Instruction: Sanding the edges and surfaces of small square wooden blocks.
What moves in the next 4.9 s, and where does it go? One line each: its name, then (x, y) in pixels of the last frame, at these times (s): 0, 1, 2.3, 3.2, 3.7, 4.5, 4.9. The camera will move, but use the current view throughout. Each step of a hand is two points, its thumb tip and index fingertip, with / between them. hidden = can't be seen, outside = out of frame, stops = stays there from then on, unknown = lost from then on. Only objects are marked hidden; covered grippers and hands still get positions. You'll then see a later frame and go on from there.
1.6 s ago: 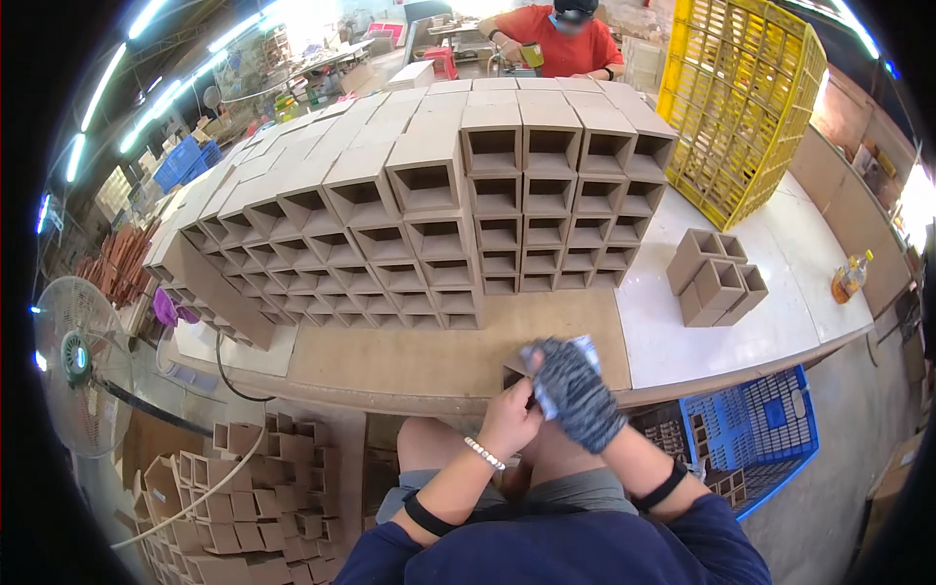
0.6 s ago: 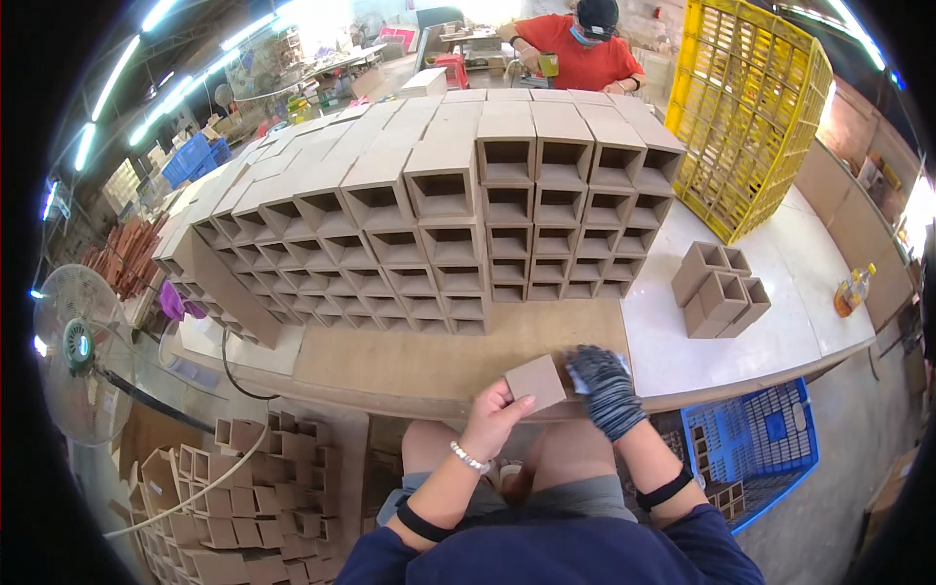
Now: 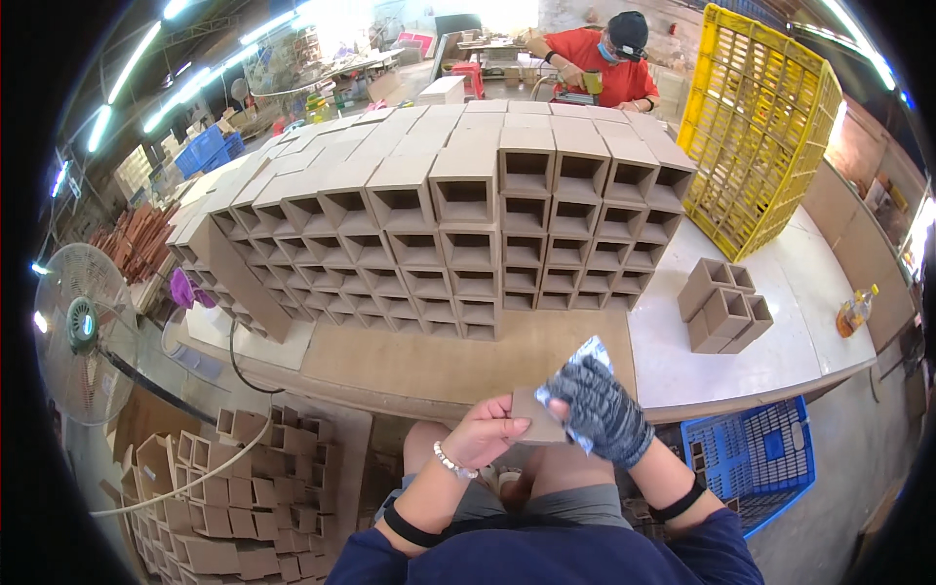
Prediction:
small square hollow wooden block: (538, 415) (530, 385) (537, 384) (532, 396) (540, 391) (533, 386) (526, 394)
sandpaper sheet with blue-and-white backing: (579, 389) (571, 385) (585, 373) (568, 400) (602, 377) (579, 388) (566, 400)
left hand: (521, 423)/(541, 401) (543, 418)/(540, 403) (547, 414)/(545, 396) (548, 424)/(543, 406) (544, 420)/(539, 400) stops
right hand: (568, 411)/(547, 397) (548, 390)/(536, 367) (566, 376)/(559, 356) (540, 415)/(532, 383) (576, 376)/(576, 357) (562, 391)/(562, 357) (547, 418)/(536, 395)

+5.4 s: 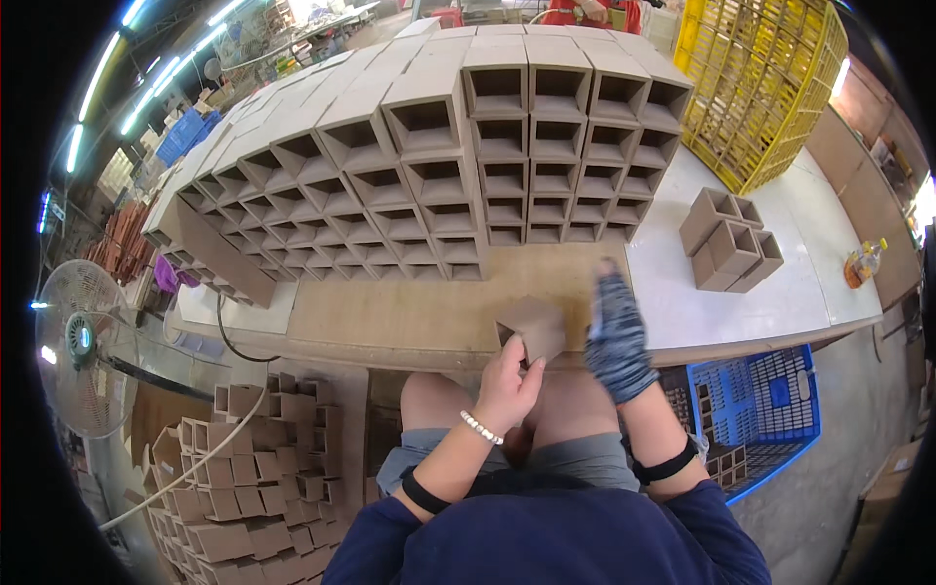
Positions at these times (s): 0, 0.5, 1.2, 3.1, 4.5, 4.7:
small square hollow wooden block: (531, 329) (524, 335) (525, 348) (515, 333) (511, 337) (522, 333)
sandpaper sheet with blue-and-white backing: (601, 307) (571, 327) (599, 323) (569, 342) (576, 335) (586, 316)
left hand: (540, 360)/(531, 335) (541, 371)/(533, 357) (534, 381)/(525, 369) (533, 373)/(532, 349) (525, 378)/(528, 347) (525, 378)/(526, 358)
right hand: (597, 308)/(597, 271) (550, 333)/(540, 305) (580, 319)/(580, 302) (579, 332)/(564, 302) (560, 350)/(547, 316) (574, 326)/(564, 295)

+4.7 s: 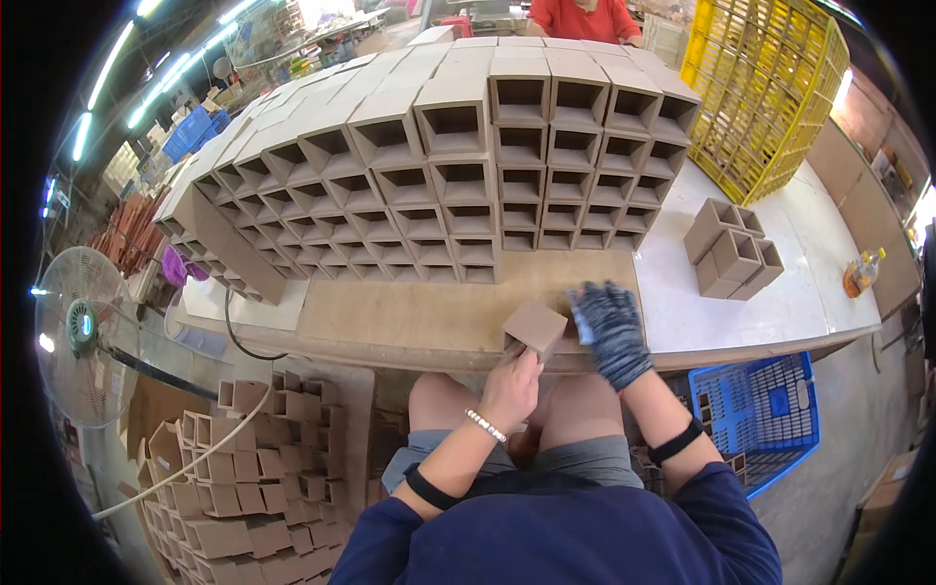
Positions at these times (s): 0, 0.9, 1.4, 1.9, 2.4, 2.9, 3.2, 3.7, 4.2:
small square hollow wooden block: (535, 329) (533, 326) (528, 315) (523, 317) (524, 317) (513, 314) (515, 321) (511, 354) (519, 366)
sandpaper sheet with blue-and-white backing: (597, 314) (624, 289) (589, 312) (594, 319) (587, 304) (597, 305) (611, 288) (556, 351) (561, 345)
left hand: (537, 373)/(538, 354) (511, 329)/(522, 318) (538, 361)/(540, 338) (542, 360)/(540, 349) (542, 363)/(540, 344) (525, 361)/(525, 349) (522, 366)/(517, 335) (487, 336)/(511, 326) (493, 338)/(517, 336)
right hand: (585, 324)/(576, 293) (622, 319)/(638, 263) (566, 333)/(554, 296) (571, 326)/(572, 282) (551, 327)/(550, 282) (574, 324)/(564, 279) (601, 303)/(592, 263) (549, 381)/(518, 362) (554, 361)/(535, 338)

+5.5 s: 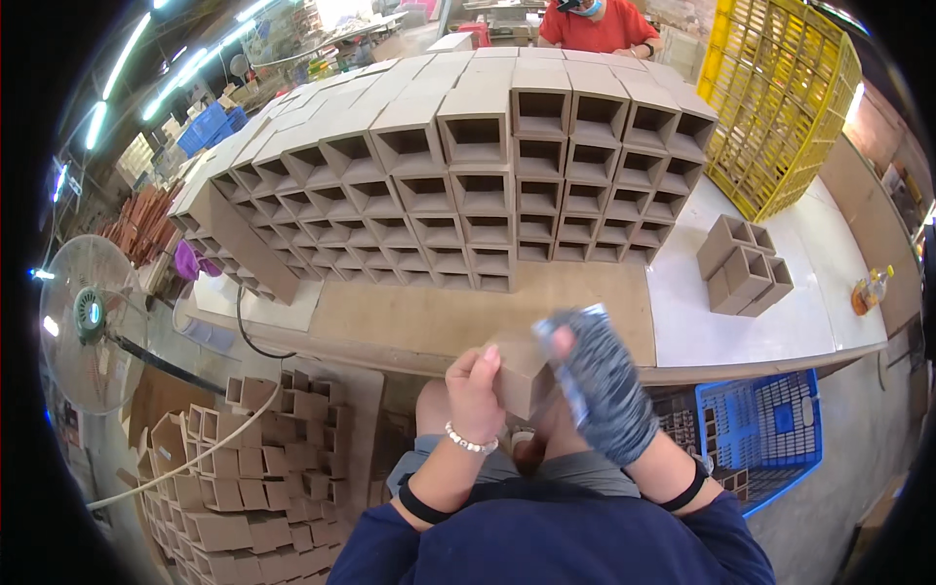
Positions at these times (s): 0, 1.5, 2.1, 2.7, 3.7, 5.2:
small square hollow wooden block: (524, 377) (522, 372) (539, 358) (551, 381) (539, 393) (535, 370)
sandpaper sheet with blue-and-white backing: (573, 357) (592, 337) (589, 335) (587, 330) (569, 379) (576, 380)
left hand: (494, 350)/(507, 352) (477, 349)/(495, 344) (500, 361)/(519, 335) (528, 349)/(545, 345) (523, 351)/(541, 354) (519, 376)/(540, 363)
right hand: (570, 370)/(556, 337) (581, 346)/(567, 313) (581, 352)/(572, 317) (594, 357)/(586, 305) (566, 390)/(547, 367) (575, 384)/(560, 359)

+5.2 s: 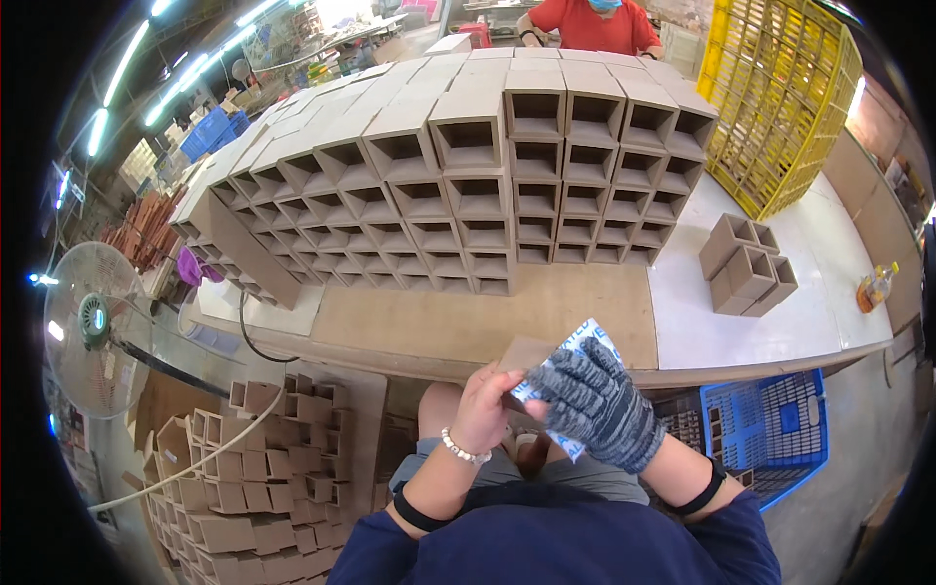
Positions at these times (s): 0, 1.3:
small square hollow wooden block: (529, 374) (547, 385)
sandpaper sheet with blue-and-white backing: (570, 385) (611, 322)
left hand: (514, 381)/(535, 367) (505, 359)/(537, 356)
right hand: (569, 388)/(553, 364) (597, 334)/(584, 304)

